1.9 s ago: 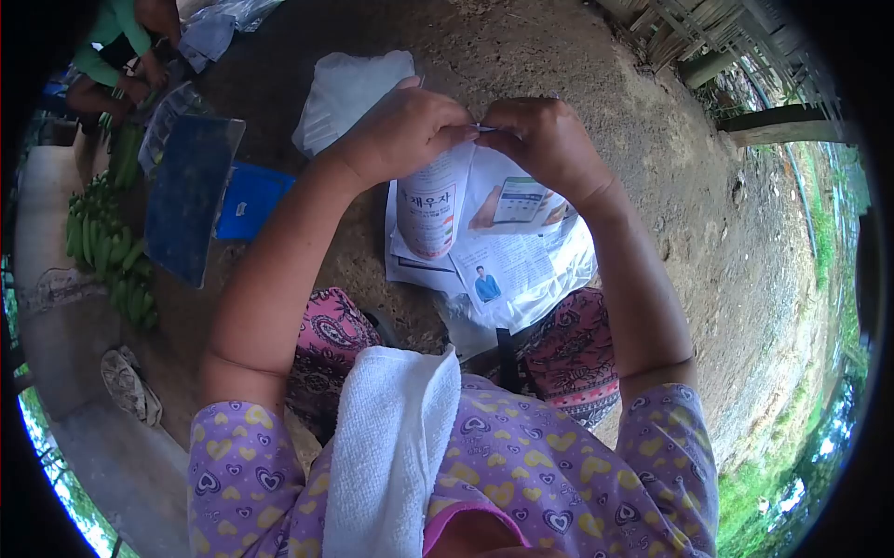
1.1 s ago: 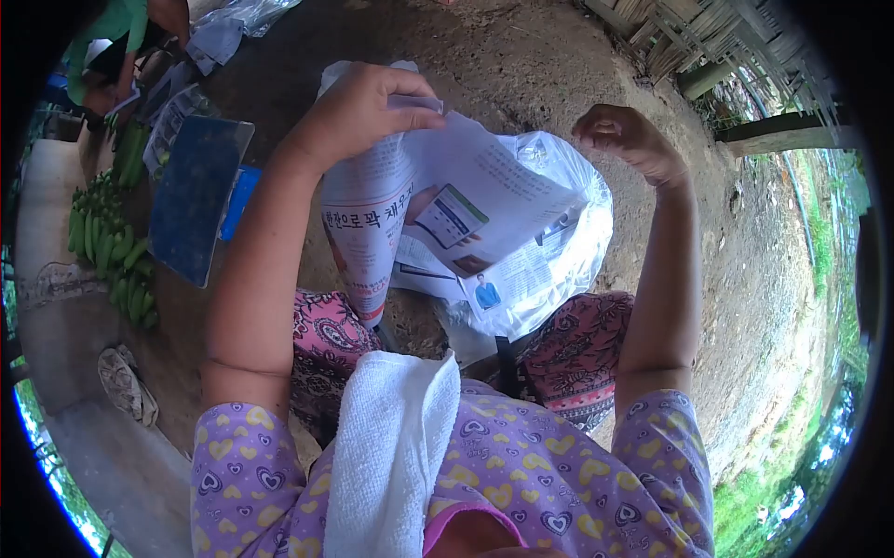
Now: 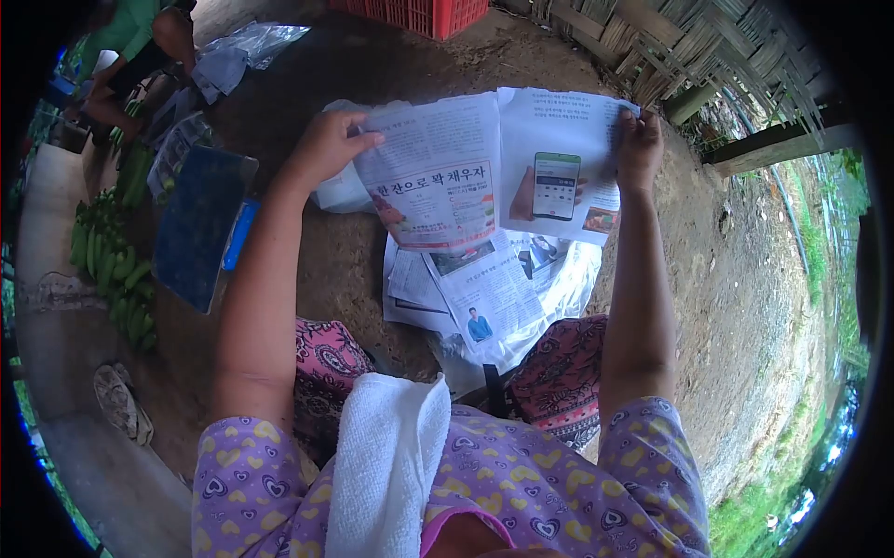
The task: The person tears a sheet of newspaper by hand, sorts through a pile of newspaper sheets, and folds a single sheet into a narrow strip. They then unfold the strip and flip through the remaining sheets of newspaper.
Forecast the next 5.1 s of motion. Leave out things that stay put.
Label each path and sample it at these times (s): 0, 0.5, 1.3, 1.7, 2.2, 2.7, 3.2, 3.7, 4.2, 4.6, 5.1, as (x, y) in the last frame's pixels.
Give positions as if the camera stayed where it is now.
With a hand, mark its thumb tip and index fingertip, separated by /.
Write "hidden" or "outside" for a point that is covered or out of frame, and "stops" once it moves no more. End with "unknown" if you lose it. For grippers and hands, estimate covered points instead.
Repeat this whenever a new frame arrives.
newspaper sheet with bold headline and red ad: (436, 176) (416, 134) (388, 185) (414, 152) (460, 110) (457, 161) (447, 148) (465, 131) (468, 149) (466, 168) (458, 155)
newspaper sheet with smartphone ad: (562, 167) (598, 141) (509, 274) stops
left hand: (380, 140)/(372, 132) (340, 114)/(332, 109) (354, 153)/(352, 135) (389, 135)/(382, 127) (458, 149)/(461, 124) (454, 137)/(449, 107) (470, 154)/(454, 109) (478, 167)/(462, 120) (466, 150)/(464, 133) (471, 159)/(468, 122) (472, 161)/(457, 117)
right hand: (625, 111)/(628, 118) (672, 135)/(670, 138) (518, 210)/(522, 204) (421, 184)/(422, 143) (469, 133)/(471, 111) (461, 148)/(460, 118) (474, 134)/(462, 120) (464, 141)/(476, 131) (480, 125)/(479, 126) (483, 131)/(474, 119) (469, 149)/(467, 119)

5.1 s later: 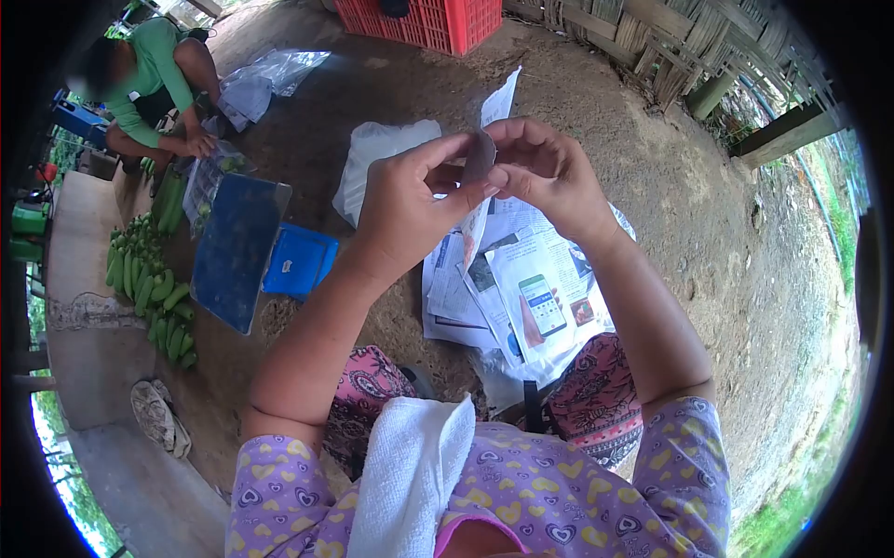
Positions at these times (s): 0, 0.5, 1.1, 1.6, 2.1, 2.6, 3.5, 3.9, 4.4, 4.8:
newspaper sheet with bold headline and red ad: (479, 181) (479, 183) (479, 186) (481, 187) (481, 188) (484, 180) (448, 241) (397, 273) (393, 285) (399, 286)
newspaper sheet with coffee ad: hidden hidden hidden hidden hidden hidden (427, 302) (419, 330) (434, 335) (434, 335)
left hand: (494, 187)/(476, 141) (491, 185)/(478, 145) (494, 183)/(478, 145) (493, 188)/(478, 147) (496, 191)/(478, 151) (491, 182)/(478, 170) (366, 263)/(370, 265) (366, 281)/(364, 282) (329, 376)/(339, 373) (367, 485)/(366, 484)
right hand: (489, 176)/(486, 142) (497, 168)/(485, 140) (491, 173)/(485, 140) (491, 172)/(487, 143) (493, 166)/(492, 148) (500, 167)/(500, 163) (395, 220)/(393, 222) (382, 287)/(386, 289) (450, 283)/(454, 270) (442, 280)/(449, 272)

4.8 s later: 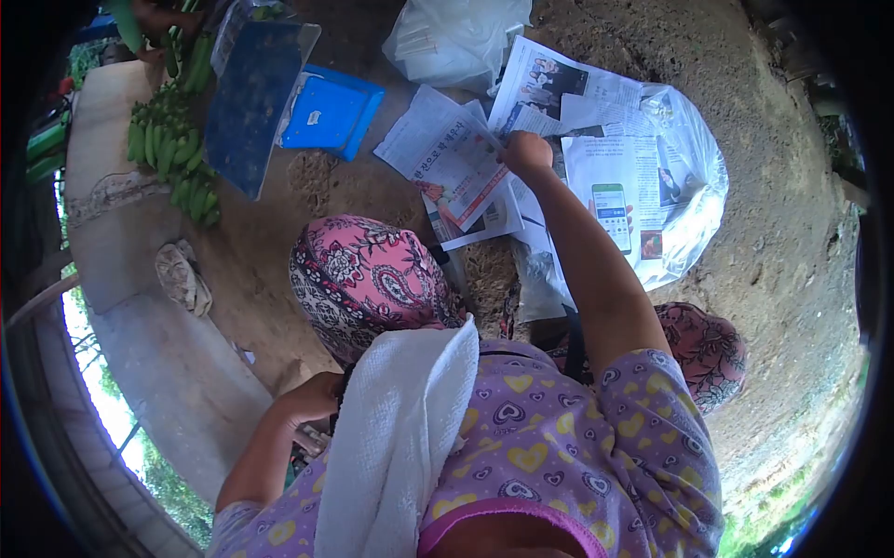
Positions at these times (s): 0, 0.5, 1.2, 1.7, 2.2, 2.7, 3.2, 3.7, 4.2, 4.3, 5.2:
newspaper sheet with bold headline and red ad: (447, 153) (452, 178) stops
newspaper sheet with smartphone ad: (612, 206) (612, 206) (612, 206) (607, 175) (511, 139) (457, 138) (441, 135) (445, 135) (445, 140) (450, 140) (453, 158)
left hand: (360, 399)/(361, 391) (368, 455)/(366, 433) (405, 191)/(406, 187) (491, 185)/(493, 169) (462, 135)/(475, 134) (441, 132)/(444, 97) (429, 139)/(422, 96) (430, 140)/(425, 99) (418, 139)/(431, 110) (420, 141)/(435, 113) (422, 147)/(443, 122)
right hand: (501, 157)/(511, 149) (517, 201)/(516, 199) (657, 166)/(669, 164) (639, 160)/(640, 153) (570, 95)/(586, 81) (437, 120)/(454, 105) (423, 120)/(436, 108) (424, 121)/(436, 108) (458, 98)/(452, 73) (463, 93)/(454, 67) (459, 97)/(436, 72)

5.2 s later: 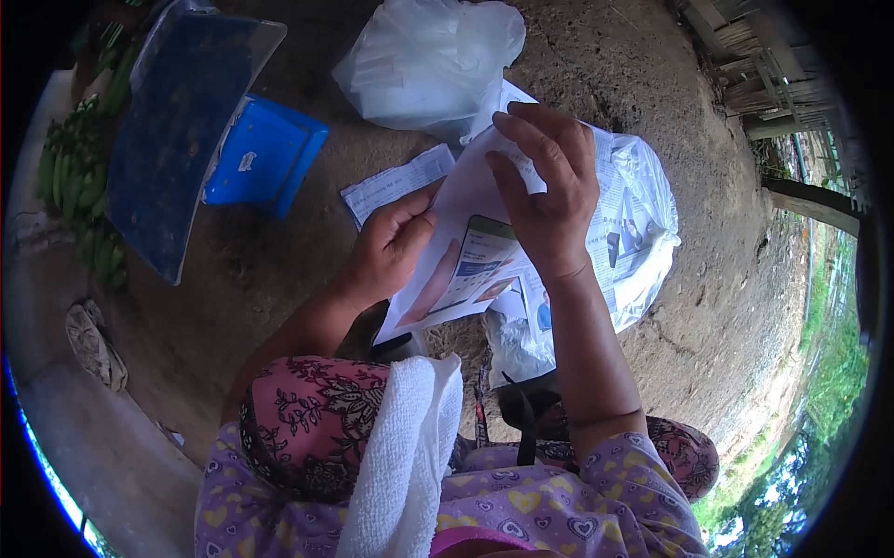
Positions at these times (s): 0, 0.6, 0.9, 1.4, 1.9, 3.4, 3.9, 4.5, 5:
newspaper sheet with smartphone ad: (468, 234) (470, 233) (466, 239) (456, 208) (453, 202) (459, 219) stops
left hand: (429, 217)/(453, 184) (433, 215)/(456, 182) (447, 203)/(455, 169) (425, 182)/(432, 159) (426, 156)/(413, 135) (474, 225)/(454, 194) (470, 225)/(457, 194) (472, 233)/(458, 202) (468, 232)/(455, 212)
right hand: (501, 157)/(499, 120) (502, 150)/(503, 118) (478, 175)/(475, 163) (477, 164)/(470, 163) (509, 182)/(526, 164) (484, 195)/(469, 181) (473, 204)/(465, 185) (471, 209)/(465, 185) (469, 211)/(462, 190)

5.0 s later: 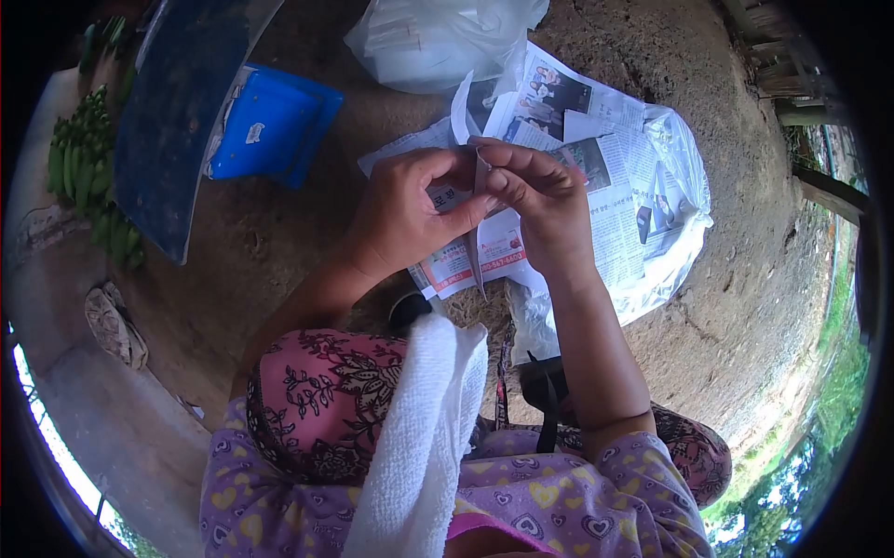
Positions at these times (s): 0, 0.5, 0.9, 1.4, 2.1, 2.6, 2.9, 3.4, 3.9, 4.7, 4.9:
newspaper sheet with smartphone ad: (475, 188) (475, 190) (476, 191) (482, 200) (471, 234) (464, 226) (470, 218) (475, 213) (467, 209) stops
left hand: (490, 201)/(476, 179) (487, 201)/(476, 178) (489, 204)/(479, 183) (477, 186)/(464, 181) (461, 178)/(447, 188) (461, 183)/(446, 193) (459, 184)/(445, 193) (459, 181)/(466, 155) (453, 179)/(461, 137) stops
right hand: (491, 178)/(484, 155) (492, 177)/(486, 157) (495, 173)/(486, 154) (488, 174)/(490, 151) (479, 170)/(474, 143) (479, 177)/(479, 155) (482, 174)/(479, 157) (478, 167)/(481, 159) (471, 159)/(467, 156) stops

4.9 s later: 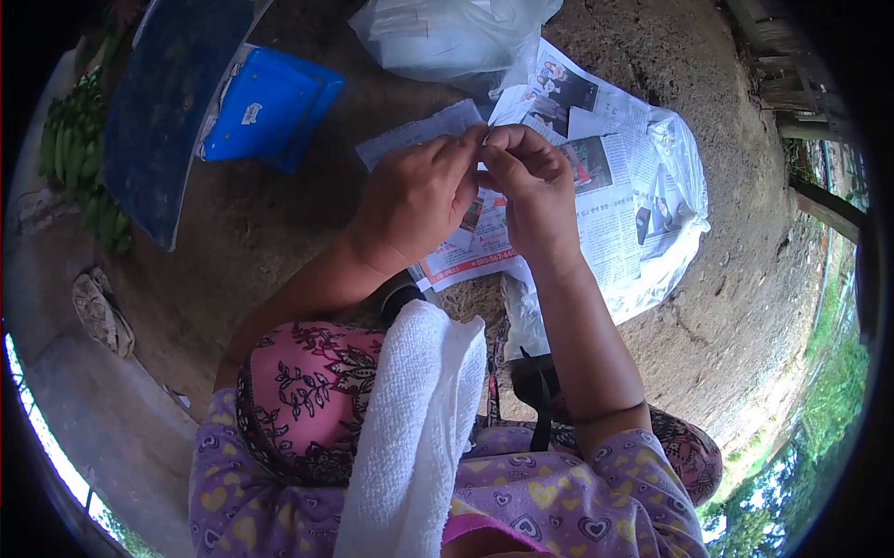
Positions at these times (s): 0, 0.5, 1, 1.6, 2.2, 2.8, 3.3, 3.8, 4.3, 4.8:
newspaper sheet with smartphone ad: (472, 195) (472, 189) (455, 189) (524, 167) (557, 156) (442, 191) (435, 181) stops
newspaper sheet with blue and pink ad: hidden hidden hidden (446, 181) (430, 198) (395, 268) stops
newspaper sheet with photo of man in blue: (590, 212) (590, 212) (590, 212) (590, 212) (590, 212) (590, 212) (578, 220) (649, 198) (435, 170) (433, 216)
left hand: (469, 173)/(478, 129) (470, 175)/(480, 131) (473, 165)/(469, 135) (425, 137)/(440, 144) (394, 152)/(388, 151) (384, 155)/(386, 143) (340, 143)/(346, 121) (382, 140)/(365, 112) (438, 164)/(461, 168) (439, 198)/(456, 136)
right hand: (488, 151)/(483, 147) (490, 146)/(485, 148) (488, 152)/(486, 157) (593, 178)/(574, 166) (565, 187)/(530, 177) (422, 167)/(425, 160) (612, 179)/(633, 177) (665, 169)/(673, 168) (471, 203)/(483, 172) (461, 210)/(476, 162)

